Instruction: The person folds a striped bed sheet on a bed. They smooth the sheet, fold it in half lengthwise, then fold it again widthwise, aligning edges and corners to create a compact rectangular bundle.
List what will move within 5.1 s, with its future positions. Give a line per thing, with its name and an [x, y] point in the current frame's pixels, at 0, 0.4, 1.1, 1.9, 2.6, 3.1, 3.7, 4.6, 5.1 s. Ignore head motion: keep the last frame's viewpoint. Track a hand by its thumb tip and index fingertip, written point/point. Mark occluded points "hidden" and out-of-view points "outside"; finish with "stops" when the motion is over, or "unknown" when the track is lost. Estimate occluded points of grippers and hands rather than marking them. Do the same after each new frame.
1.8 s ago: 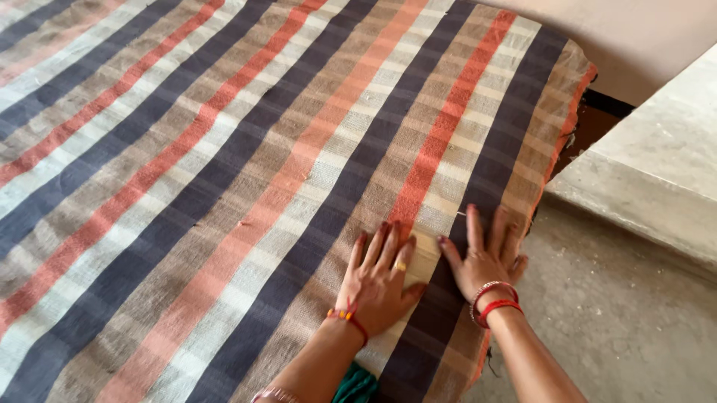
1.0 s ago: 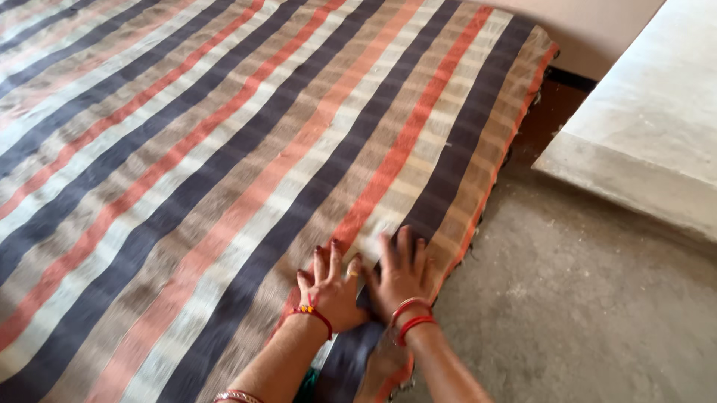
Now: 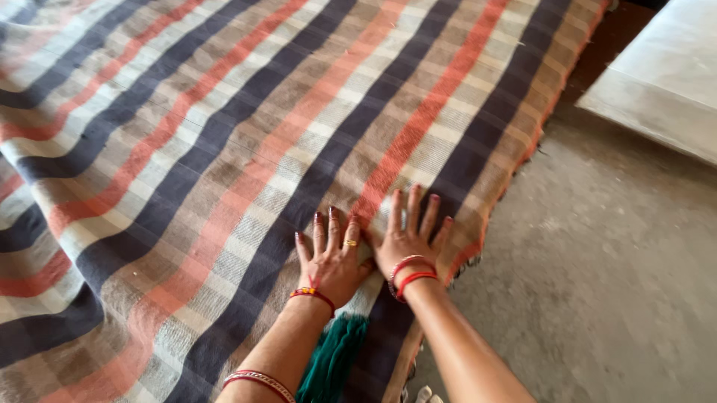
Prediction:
striped bed sheet: [258, 168] [258, 168] [267, 157] [244, 164] [261, 159] [258, 166] [276, 185] [243, 171] [216, 154]
left hand: [377, 263]/[357, 216] [355, 309]/[344, 247] [337, 314]/[338, 266] [303, 351]/[291, 294] outside/[235, 334] outside outside outside outside
right hand: [368, 229]/[401, 189] [375, 250]/[397, 216] [405, 273]/[417, 223] [328, 327]/[361, 281] [309, 363]/[366, 317] outside/[300, 349] outside/[304, 360] outside outside

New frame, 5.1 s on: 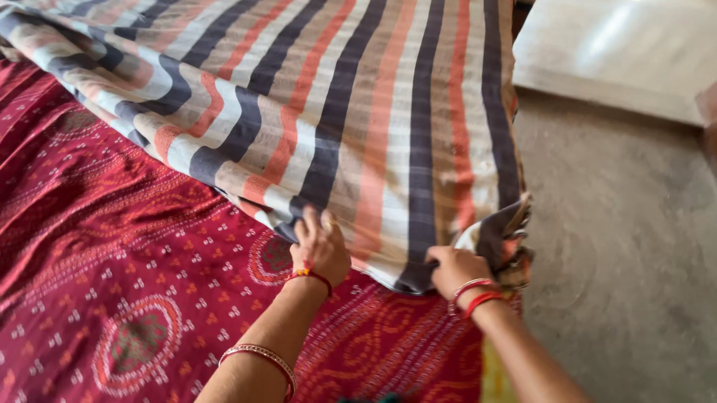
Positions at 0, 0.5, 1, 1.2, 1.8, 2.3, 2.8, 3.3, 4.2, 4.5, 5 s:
striped bed sheet: [330, 106] [327, 101] [312, 99] [316, 97] [332, 101] [325, 93] [298, 79] [271, 70] [260, 52] [261, 59] [246, 41]
left hand: [342, 253]/[323, 216] [275, 186]/[240, 167] [244, 152]/[211, 141] [244, 166]/[232, 153] [243, 172]/[255, 153] [262, 166]/[270, 144] [252, 169]/[269, 149] [195, 165]/[216, 132] [166, 122]/[173, 106] [160, 131]/[180, 114] [156, 115]/[165, 111]
right hand: [438, 272]/[428, 264] [378, 228]/[384, 227] [305, 197]/[323, 178] [272, 210]/[286, 169] [296, 195]/[299, 176] [283, 210]/[296, 155] [278, 212]/[299, 159] [272, 216]/[298, 161] [223, 149]/[230, 146] [234, 152]/[240, 155] [202, 129]/[225, 122]

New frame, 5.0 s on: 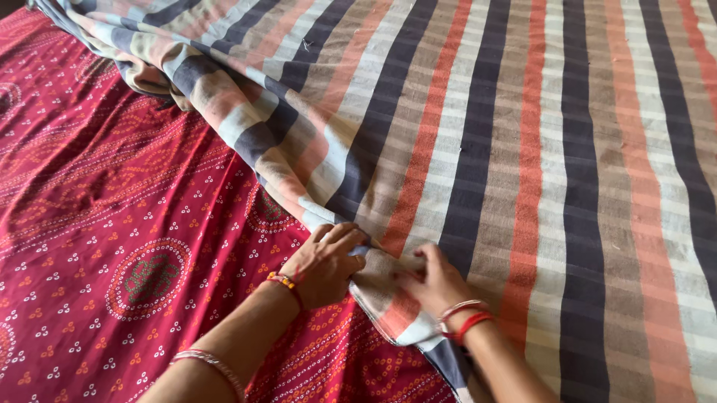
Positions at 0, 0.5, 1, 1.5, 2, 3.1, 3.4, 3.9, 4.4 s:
striped bed sheet: [470, 151] [446, 142] [406, 136] [372, 133] [364, 130] [334, 109] [317, 104] [301, 112] [290, 116]
left hand: [349, 274]/[358, 265] [328, 282]/[337, 253] [265, 273]/[287, 244] [255, 248]/[273, 213] [236, 229]/[243, 225] [226, 157]/[219, 170] [208, 144]/[237, 167] [183, 187]/[187, 188] [190, 190]/[193, 182]
right hand: [397, 276]/[416, 254] [347, 288]/[343, 271] [328, 255]/[339, 254] [280, 304]/[287, 276] [262, 313]/[275, 285] [262, 245]/[253, 234] [268, 252]/[262, 244] [255, 203]/[269, 211] [219, 226]/[224, 220]

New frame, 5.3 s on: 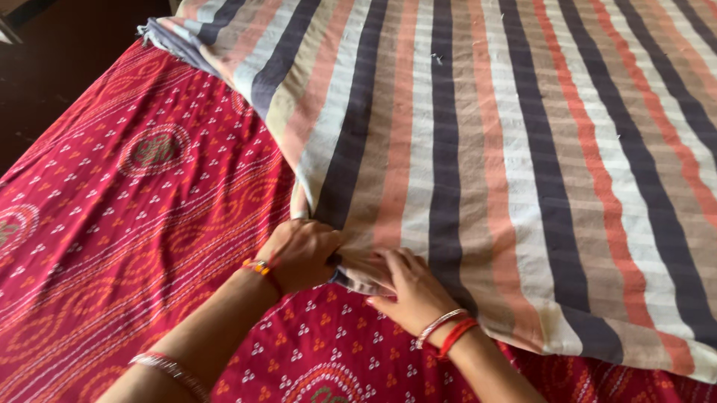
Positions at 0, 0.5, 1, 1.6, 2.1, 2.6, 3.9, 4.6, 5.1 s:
striped bed sheet: [482, 151] [451, 157] [452, 161] [429, 157] [424, 148] [405, 142] [388, 137] [382, 134] [374, 148]
left hand: [333, 258]/[329, 252] [350, 246]/[361, 200] [328, 227]/[333, 225] [279, 227]/[276, 213] [302, 210]/[315, 212] [247, 248]/[268, 251] [220, 229]/[236, 231] [199, 172]/[209, 187] [186, 218]/[179, 196]
right hand: [373, 299]/[378, 256] [408, 263]/[392, 255] [376, 283]/[380, 263] [355, 263]/[350, 257] [361, 269]/[358, 267] [296, 278]/[303, 240] [274, 291]/[273, 290] [271, 296]/[271, 294] [249, 246]/[261, 240]

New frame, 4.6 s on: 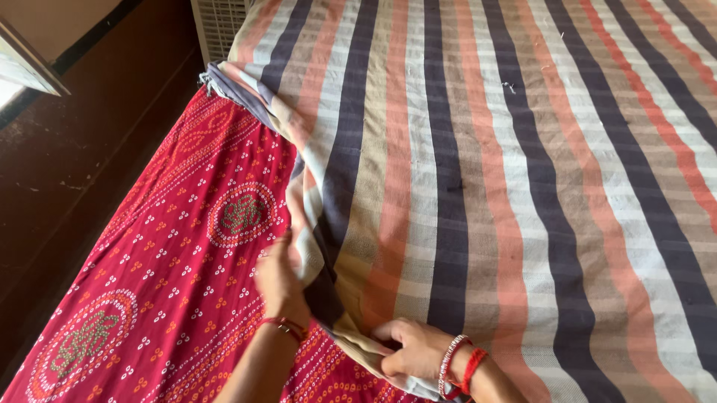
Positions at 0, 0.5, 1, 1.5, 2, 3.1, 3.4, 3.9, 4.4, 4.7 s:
striped bed sheet: [493, 185] [476, 198] [471, 200] [463, 193] [399, 176] [382, 219] [371, 237] [330, 243] [279, 237] [249, 237]
left hand: [287, 230]/[294, 243] [270, 278]/[260, 253] [295, 238]/[309, 243] [294, 283]/[294, 239] [291, 242]/[288, 232] [276, 290]/[272, 258] [215, 266]/[225, 247] [168, 305]/[168, 282] [173, 305]/[161, 270] [154, 296]/[160, 282]
right hand: [389, 371]/[381, 365] [350, 310]/[357, 300] [306, 291]/[335, 243] [354, 248]/[348, 239] [269, 280]/[277, 234] [214, 303]/[220, 293] [226, 317]/[225, 292] [148, 350]/[180, 290] [173, 326]/[185, 315] [166, 327]/[196, 328]

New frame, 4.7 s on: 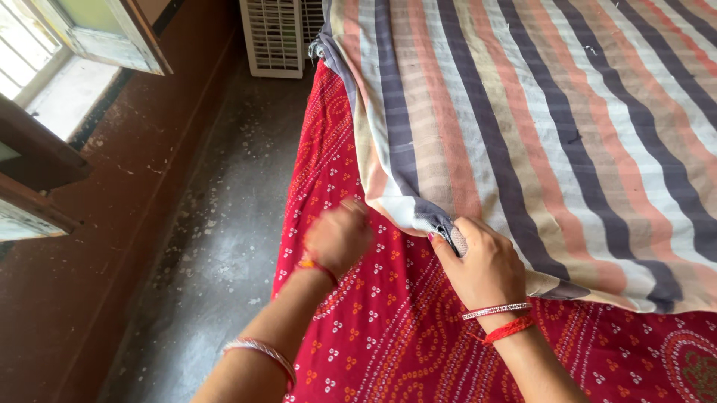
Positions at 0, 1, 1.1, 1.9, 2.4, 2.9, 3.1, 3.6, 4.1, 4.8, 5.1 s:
striped bed sheet: [532, 146] [493, 143] [482, 143] [453, 162] [440, 141] [428, 124] [427, 109] [420, 65] [428, 40] [435, 31] [435, 28]
left hand: [367, 228]/[362, 219] [339, 209]/[336, 201] [333, 231]/[326, 225] [299, 273]/[305, 267] [318, 223]/[310, 207] [326, 206]/[321, 203] [323, 159]/[327, 146] [320, 160]/[337, 146] [340, 110]/[353, 107] [365, 81]/[356, 76] [359, 90]/[347, 96]
right hand: [435, 234]/[455, 235] [405, 256]/[407, 254] [398, 257]/[396, 257] [337, 313]/[338, 308] [327, 221]/[339, 214] [336, 182]/[350, 169] [327, 189]/[337, 146] [347, 120]/[361, 92] [340, 139]/[357, 108] [382, 71]/[388, 73] [373, 85]/[381, 75]

